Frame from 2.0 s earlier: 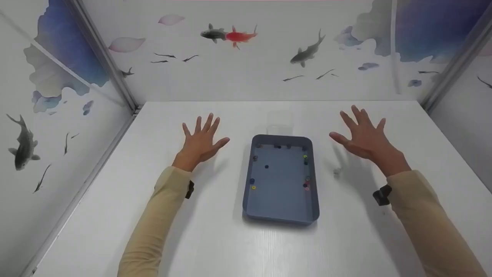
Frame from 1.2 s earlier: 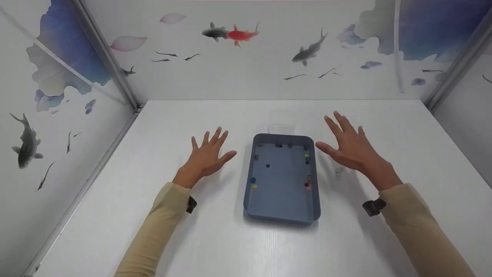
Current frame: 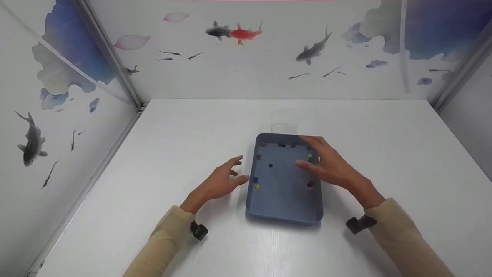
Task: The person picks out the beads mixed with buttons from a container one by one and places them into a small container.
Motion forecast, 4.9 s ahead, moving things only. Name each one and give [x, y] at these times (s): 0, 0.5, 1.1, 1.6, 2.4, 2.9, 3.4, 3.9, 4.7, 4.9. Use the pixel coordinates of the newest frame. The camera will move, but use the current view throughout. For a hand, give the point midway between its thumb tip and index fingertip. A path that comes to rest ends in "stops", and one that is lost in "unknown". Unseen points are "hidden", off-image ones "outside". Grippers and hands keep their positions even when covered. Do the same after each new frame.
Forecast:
left hand: [249, 166] [252, 176] [255, 182] stops
right hand: [301, 151] [289, 157] [279, 159] [271, 164] [264, 172] [261, 176] stops

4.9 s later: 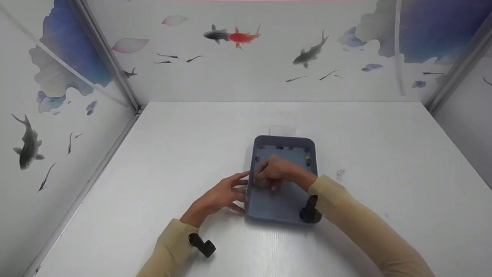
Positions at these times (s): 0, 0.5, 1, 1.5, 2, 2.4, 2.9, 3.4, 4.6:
blue bead: hidden [256, 177] [259, 165] hidden hidden hidden hidden hidden hidden
right hand: [260, 180] [259, 175] [262, 165] [266, 154] [272, 139] [276, 129] [283, 124] [288, 122] [289, 123]

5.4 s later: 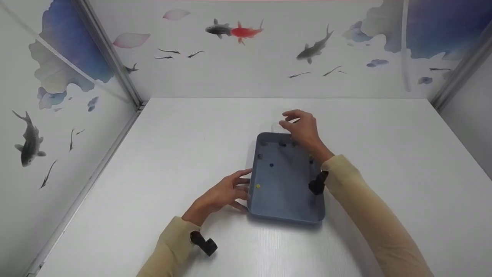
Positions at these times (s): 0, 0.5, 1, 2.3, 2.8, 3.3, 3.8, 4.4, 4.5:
right hand: [285, 120] [278, 127] [273, 136] [266, 154] stops

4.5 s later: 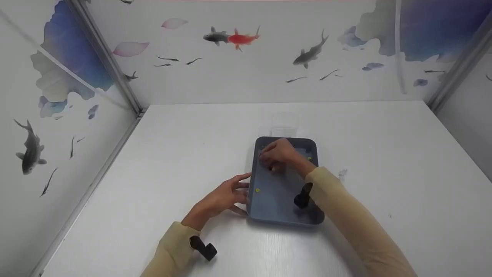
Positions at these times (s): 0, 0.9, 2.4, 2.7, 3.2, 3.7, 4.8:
dark green bead: hidden [267, 147] [283, 127] hidden hidden hidden hidden
right hand: [264, 158] [270, 148] [286, 126] [289, 125] [292, 124] [293, 125] [285, 125]

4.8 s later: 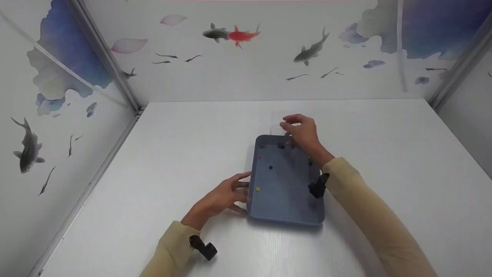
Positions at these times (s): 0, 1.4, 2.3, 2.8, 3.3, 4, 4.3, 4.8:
right hand: [285, 123] [268, 143] stops

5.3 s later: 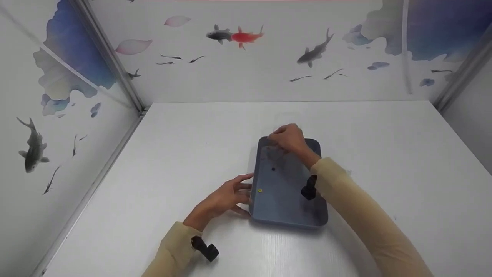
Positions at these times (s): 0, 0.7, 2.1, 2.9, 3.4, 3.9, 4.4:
right hand: [275, 138] [286, 127] [297, 125] [292, 129] [289, 136] [288, 142] [288, 146]

